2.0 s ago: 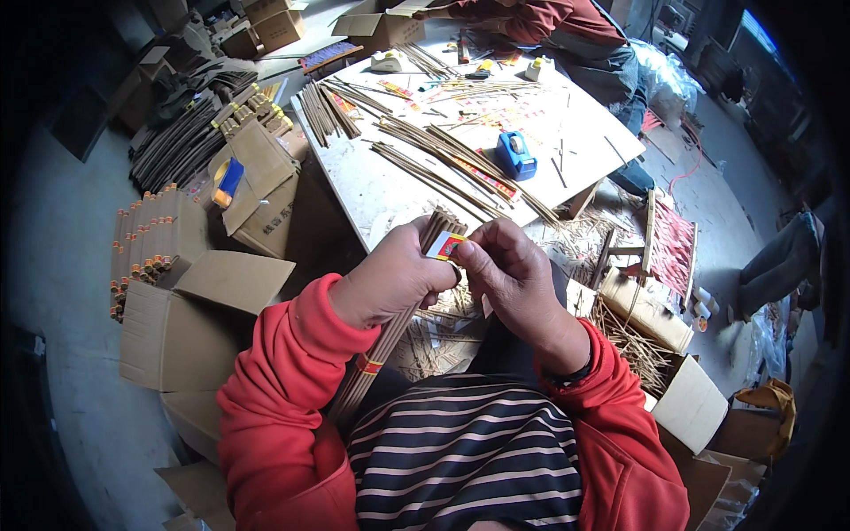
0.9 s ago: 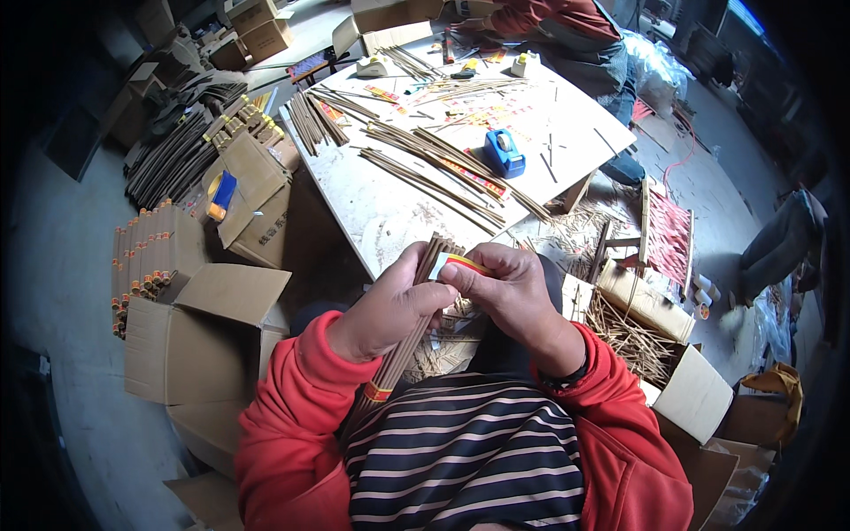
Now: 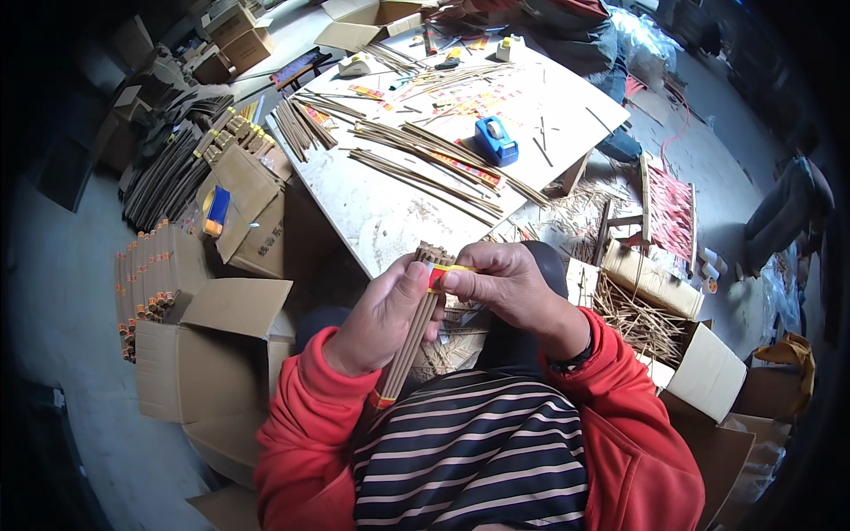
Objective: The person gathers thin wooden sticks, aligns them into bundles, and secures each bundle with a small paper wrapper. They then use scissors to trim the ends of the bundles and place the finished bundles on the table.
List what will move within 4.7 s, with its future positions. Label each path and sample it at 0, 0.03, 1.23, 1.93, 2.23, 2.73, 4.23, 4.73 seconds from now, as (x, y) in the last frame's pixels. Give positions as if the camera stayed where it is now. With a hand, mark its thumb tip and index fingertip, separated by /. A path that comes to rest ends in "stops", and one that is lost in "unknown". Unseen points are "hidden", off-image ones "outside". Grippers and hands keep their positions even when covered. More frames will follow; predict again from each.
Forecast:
bundle of brown sticks: (413, 332) (413, 331) (424, 334) (422, 333) (421, 332) (425, 327) (468, 346) (469, 351)
red and yellow paper wrapper: (444, 276) (444, 277) (465, 291) (450, 282) (447, 282) (447, 271) (490, 283) (502, 293)
left hand: (416, 260)/(447, 272) (415, 260)/(446, 273) (439, 273)/(447, 245) (428, 262)/(448, 247) (424, 262)/(450, 248) (432, 262)/(433, 238) (503, 294)/(466, 247) (499, 298)/(506, 265)
right hand: (450, 277)/(446, 292) (451, 279)/(446, 292) (500, 246)/(501, 233) (459, 281)/(466, 273) (461, 282)/(467, 269) (454, 275)/(461, 272) (510, 324)/(492, 295) (511, 310)/(494, 298)

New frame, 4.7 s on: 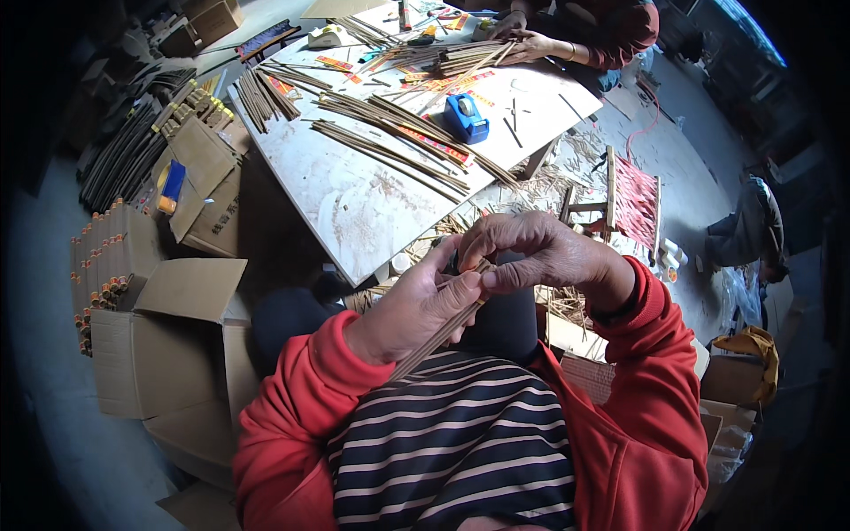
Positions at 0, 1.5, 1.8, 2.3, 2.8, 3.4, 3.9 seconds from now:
bundle of brown sticks: (442, 332) (407, 323) (406, 323) (400, 316) (398, 316) (412, 330) (439, 333)
red and yellow paper wrapper: (478, 269) (453, 272) (426, 256) (425, 267) (421, 270) (437, 299) (469, 306)
left hand: (478, 275)/(479, 242) (442, 263)/(417, 223) (431, 263)/(426, 246) (413, 258)/(427, 256) (402, 252)/(430, 257) (412, 272)/(456, 287) (436, 258)/(492, 263)
right hand: (489, 288)/(470, 275) (474, 265)/(477, 247) (439, 262)/(450, 261) (444, 271)/(440, 271) (441, 268)/(440, 271) (454, 305)/(449, 269) (487, 328)/(455, 253)

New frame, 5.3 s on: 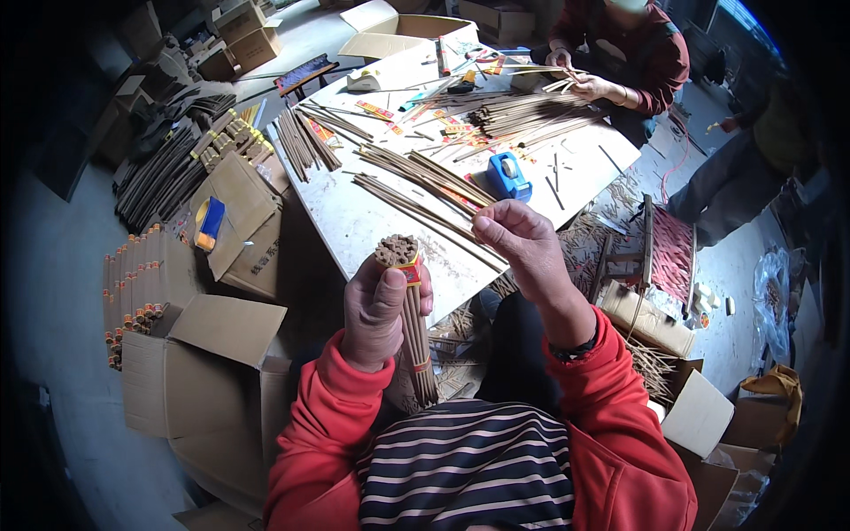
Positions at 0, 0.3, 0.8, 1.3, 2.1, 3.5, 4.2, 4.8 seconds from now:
bundle of brown sticks: (413, 332) (404, 330) (395, 316) stops
red and yellow paper wrapper: (408, 273) (397, 272) (383, 269) (373, 271) (382, 271) (388, 275) stops
blue tape dispenser: (509, 178) (509, 178) (509, 178) (505, 179) (505, 180) (491, 196) stops
left hand: (386, 273)/(415, 260) (379, 274)/(404, 259) (363, 278)/(384, 256) (352, 276)/(376, 264) (361, 274)/(384, 265) (369, 281)/(391, 266) stops
right hand: (484, 218)/(480, 220) (529, 203)/(525, 205) (538, 189)/(539, 188) (507, 179)/(523, 190) (514, 189)/(516, 184) (522, 190)/(524, 190) (521, 182)/(521, 186) (517, 190)/(518, 195)

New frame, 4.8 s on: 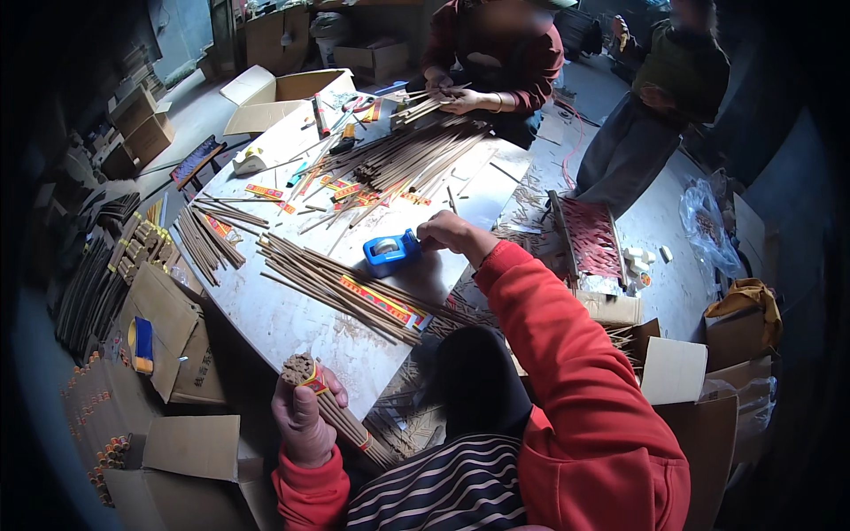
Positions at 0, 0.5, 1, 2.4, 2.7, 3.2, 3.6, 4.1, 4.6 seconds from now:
bundle of brown sticks: (339, 417) (340, 418) (335, 417) (377, 489) (385, 490) (389, 483) (400, 489) (393, 481) (399, 471)
red and yellow paper wrapper: (313, 380) (314, 379) (306, 376) (361, 408) (368, 406) (378, 416) (406, 437) (392, 426) (396, 406)
left hand: (299, 393)/(316, 370) (294, 394)/(314, 372) (289, 391)/(310, 366) (364, 423)/(373, 390) (375, 427)/(379, 390) (369, 438)/(389, 400) (371, 458)/(423, 416) (365, 441)/(399, 404) (343, 406)/(401, 395)
right hand: (420, 236)/(423, 240) (418, 236)/(420, 239) (424, 247)/(420, 245) (399, 422)/(399, 409) (394, 410)/(402, 394) (402, 423)/(392, 372) (419, 431)/(394, 387) (417, 417)/(379, 353) (376, 424)/(369, 372)

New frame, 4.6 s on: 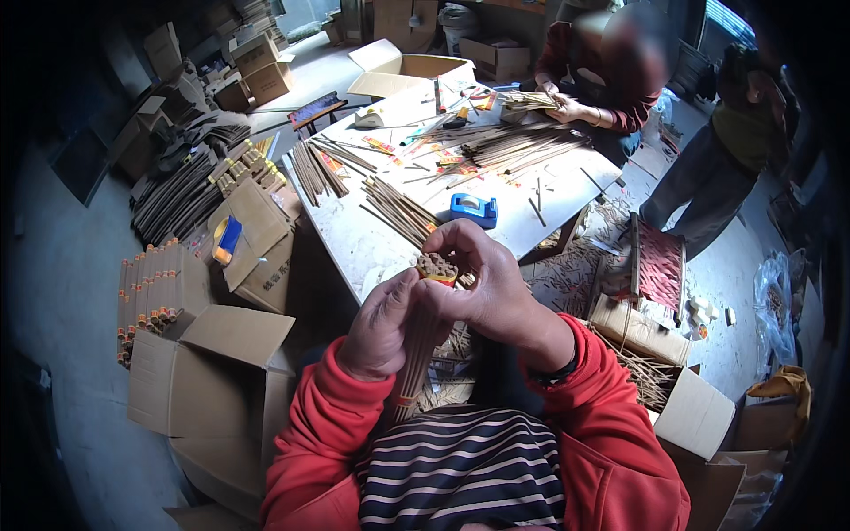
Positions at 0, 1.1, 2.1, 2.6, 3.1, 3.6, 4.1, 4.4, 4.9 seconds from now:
bundle of brown sticks: (420, 342) (352, 268) (301, 274) (330, 277) (298, 260) (346, 272) (350, 262) (366, 256) (383, 304)
red and yellow paper wrapper: (438, 283) (321, 225) (180, 224) (217, 222) (335, 297) (371, 330) (375, 327) hidden hidden
left hand: (400, 264)/(445, 281) (356, 211)/(346, 208) (199, 212)/(216, 224) (309, 297)/(295, 260) (325, 239)/(315, 240) (360, 219)/(348, 226) (360, 209)/(350, 212) (383, 213)/(366, 210) (377, 248)/(370, 240)
right hand: (418, 288)/(428, 251) (449, 241)/(445, 249) (406, 349)/(405, 306) (417, 361)/(415, 346) (442, 248)/(414, 275) (429, 273)/(420, 283) (426, 281)/(418, 289) (386, 296)/(396, 241) (392, 353)/(397, 346)

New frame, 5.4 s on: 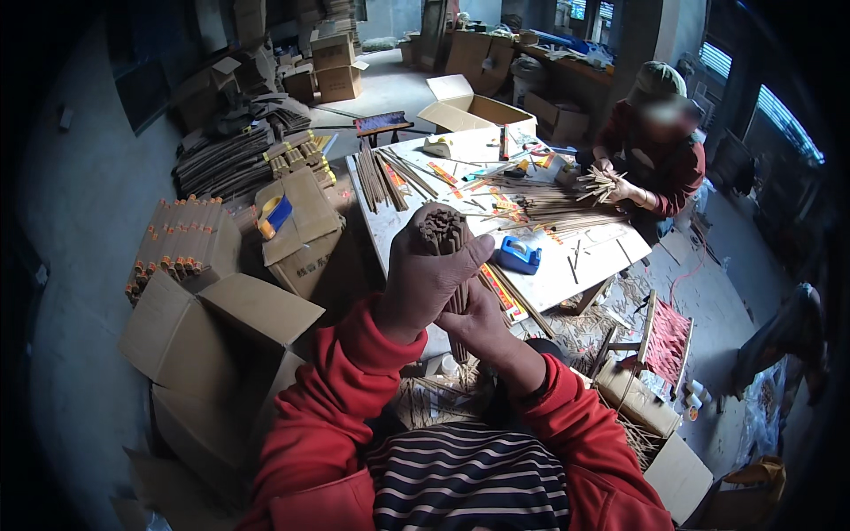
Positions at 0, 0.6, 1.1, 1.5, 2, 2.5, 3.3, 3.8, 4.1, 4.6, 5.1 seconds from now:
bundle of brown sticks: (452, 292) (449, 312) (445, 315) (445, 320) (442, 317) (445, 323) (444, 327) (446, 328) (444, 330) (443, 339) (440, 342)
left hand: (486, 243)/(468, 242) (458, 233)/(451, 236) (433, 233)/(427, 209) (428, 228)/(429, 203) (408, 213)/(415, 210) (400, 251)/(406, 224) (402, 265)/(400, 248) (404, 276)/(401, 255) (406, 275)/(404, 255) (408, 275)/(408, 256) (421, 299)/(401, 219)
right hand: (430, 318)/(433, 287) (425, 338)/(428, 326) (424, 339)/(429, 331) (424, 344)/(428, 335) (422, 336)/(428, 322) (428, 337)/(435, 320) (430, 340)/(436, 327) (430, 341)/(436, 327) (428, 347)/(431, 327) (421, 359)/(427, 348) (421, 366)/(420, 348)

